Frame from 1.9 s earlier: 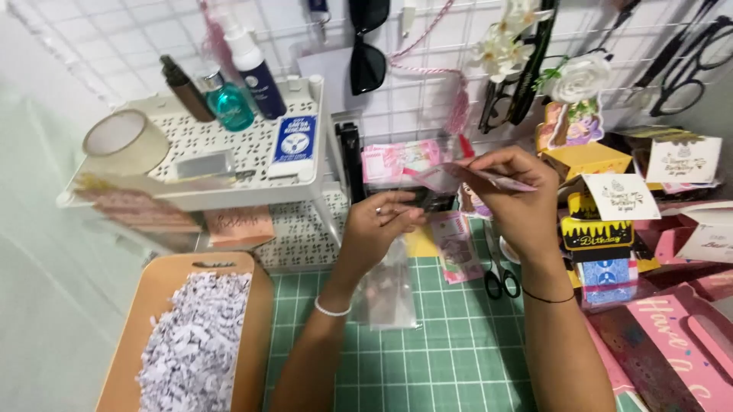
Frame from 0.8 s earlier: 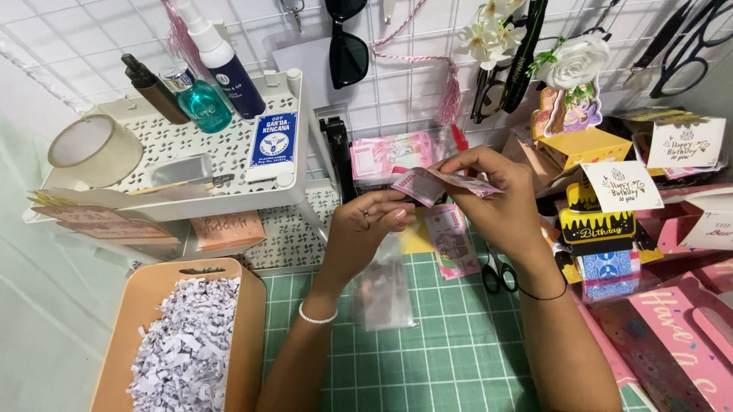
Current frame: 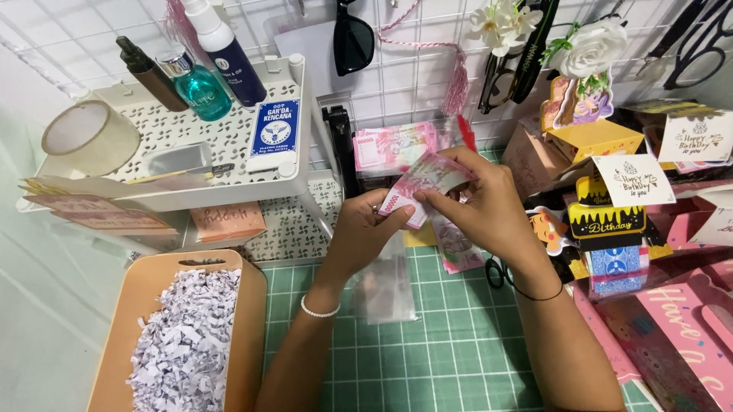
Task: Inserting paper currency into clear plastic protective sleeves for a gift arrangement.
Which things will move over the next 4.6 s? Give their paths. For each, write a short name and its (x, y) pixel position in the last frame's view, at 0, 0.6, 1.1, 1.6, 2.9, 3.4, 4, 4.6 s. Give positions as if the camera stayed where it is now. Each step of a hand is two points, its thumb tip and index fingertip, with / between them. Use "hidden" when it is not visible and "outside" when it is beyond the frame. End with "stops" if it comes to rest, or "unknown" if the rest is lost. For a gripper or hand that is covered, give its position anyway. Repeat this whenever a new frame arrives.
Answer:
pink banknote in clear sleeve: (424, 187) (419, 192) (416, 198) (415, 203) (413, 207) (407, 213) (406, 216) (403, 221)
left hand: (412, 211)/(414, 200) (411, 213)/(414, 209) (405, 216)/(408, 219) (408, 217)/(397, 230) (401, 218)/(405, 209) (403, 215)/(407, 207) (397, 215)/(401, 207) (405, 216)/(407, 205)
right hand: (423, 194)/(429, 167) (432, 188)/(433, 167) (429, 195)/(424, 170) (430, 197)/(418, 172) (426, 190)/(420, 182) (419, 191)/(408, 183) (423, 191)/(411, 187) (415, 200)/(407, 194)

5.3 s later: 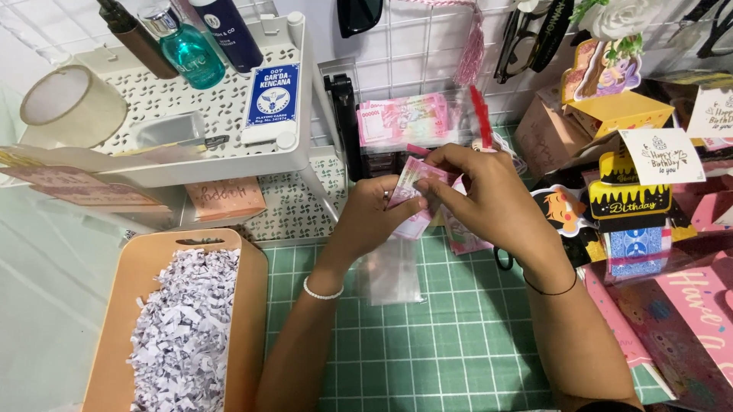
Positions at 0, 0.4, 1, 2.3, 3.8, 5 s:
pink banknote in clear sleeve: (416, 197) (417, 198) (418, 206) (422, 218) stops
left hand: (421, 202)/(415, 204) (433, 201)/(419, 218) (440, 207)/(431, 214) (446, 214)/(442, 204) (433, 217)/(439, 196) (437, 217)/(441, 196)
right hand: (428, 183)/(423, 172) (431, 185)/(426, 176) (430, 192)/(435, 203) (439, 194)/(444, 202) (430, 196)/(422, 191) (432, 194)/(422, 185)

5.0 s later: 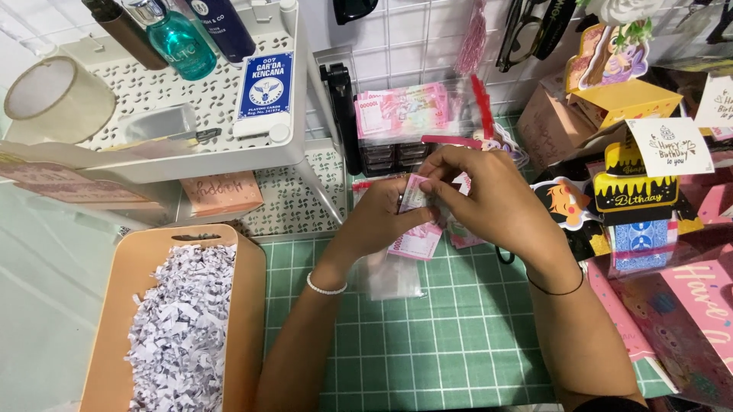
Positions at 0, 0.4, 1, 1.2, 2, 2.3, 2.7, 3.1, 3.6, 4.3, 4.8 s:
pink banknote in clear sleeve: (418, 214) (419, 215) (417, 214) (417, 217) (423, 224) (422, 224) (422, 226) (422, 230) (423, 229) (423, 229) (421, 222)
left hand: (437, 211)/(441, 189) (440, 210)/(445, 190) (441, 215)/(443, 194) (441, 217)/(442, 196) (451, 223)/(450, 203) (450, 221)/(449, 198) (450, 222)/(452, 195) (444, 222)/(447, 197) (439, 223)/(441, 202) (440, 223)/(444, 199) (438, 210)/(437, 197)
right hand: (432, 188)/(422, 179) (430, 189)/(419, 177) (432, 196)/(424, 184) (429, 199)/(420, 183) (435, 207)/(430, 190) (436, 206)/(430, 188) (437, 207)/(429, 188) (435, 207)/(428, 191) (428, 208)/(422, 187) (432, 207)/(423, 187) (438, 195)/(425, 162)

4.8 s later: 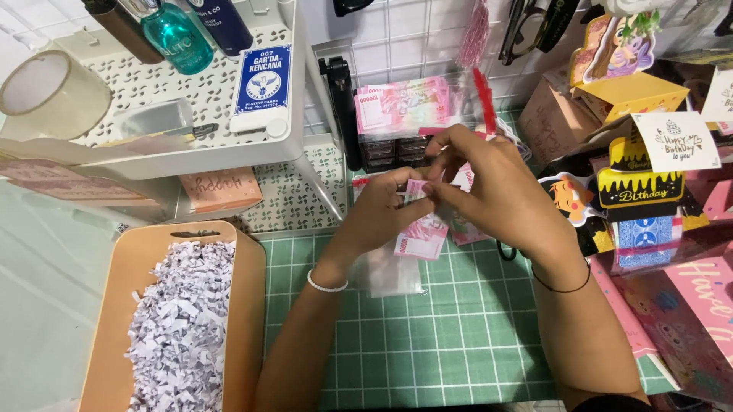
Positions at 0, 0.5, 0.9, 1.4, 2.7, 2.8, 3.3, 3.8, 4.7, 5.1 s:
pink banknote in clear sleeve: (423, 219) (419, 204) (420, 180) (420, 156) (407, 107) (407, 107) (407, 108) (407, 106) stops
left hand: (439, 206)/(438, 194) (428, 184)/(420, 183) (425, 184)/(424, 177) (413, 170)/(403, 153) (401, 171)/(397, 164) (399, 169)/(393, 150) (395, 171)/(371, 132) stops
right hand: (439, 192)/(426, 158) (448, 162)/(455, 123) (464, 140)/(482, 100) (486, 119)/(507, 82) (431, 133)/(433, 106) (430, 134)/(433, 106) (439, 113)/(438, 110) (427, 123)/(420, 113) (412, 130)/(415, 120) (412, 134)/(414, 120)

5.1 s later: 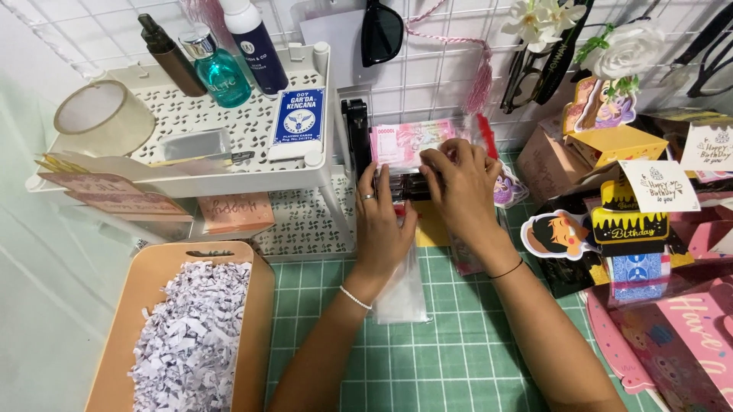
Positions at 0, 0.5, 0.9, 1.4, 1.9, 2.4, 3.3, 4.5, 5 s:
pink banknote in clear sleeve: (465, 256) (465, 256) (465, 256) (484, 256) (479, 258) (475, 254) (491, 265) (469, 244) (459, 245)
left hand: (405, 205)/(387, 167) (406, 206)/(385, 162) (412, 224)/(411, 210) (409, 242)/(393, 224) (403, 236)/(392, 221) (403, 236)/(396, 215) (399, 228)/(395, 217) (414, 238)/(412, 225) (415, 236)/(406, 221)
right hand: (422, 169)/(424, 158) (438, 179)/(439, 154) (455, 238)/(477, 213) (461, 235)/(489, 205) (482, 224)/(480, 214) (452, 230)/(449, 225) (430, 242)/(450, 223) (447, 226)/(454, 220) (447, 225)/(455, 220)

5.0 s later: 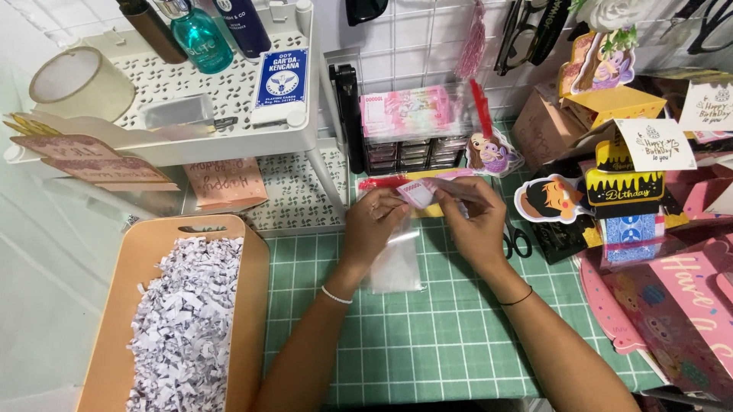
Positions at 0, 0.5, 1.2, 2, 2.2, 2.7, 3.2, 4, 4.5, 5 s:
pink banknote in clear sleeve: (435, 189) (441, 187) (432, 193) (422, 197) (419, 195) (403, 191) (400, 188) (402, 201) (401, 205) (397, 214)
left hand: (406, 206)/(398, 192) (411, 215)/(399, 191) (412, 217)/(400, 193) (415, 221)/(409, 203) (416, 220)/(411, 203) (411, 212)/(402, 198) stops
right hand: (438, 193)/(446, 187) (438, 189)/(450, 177) (435, 195)/(443, 186) (421, 206)/(434, 186) (423, 201)/(439, 175) (415, 197)/(412, 164) (413, 192)/(411, 170) (413, 189)/(407, 172) (412, 185)/(407, 168) (409, 190)/(402, 184)

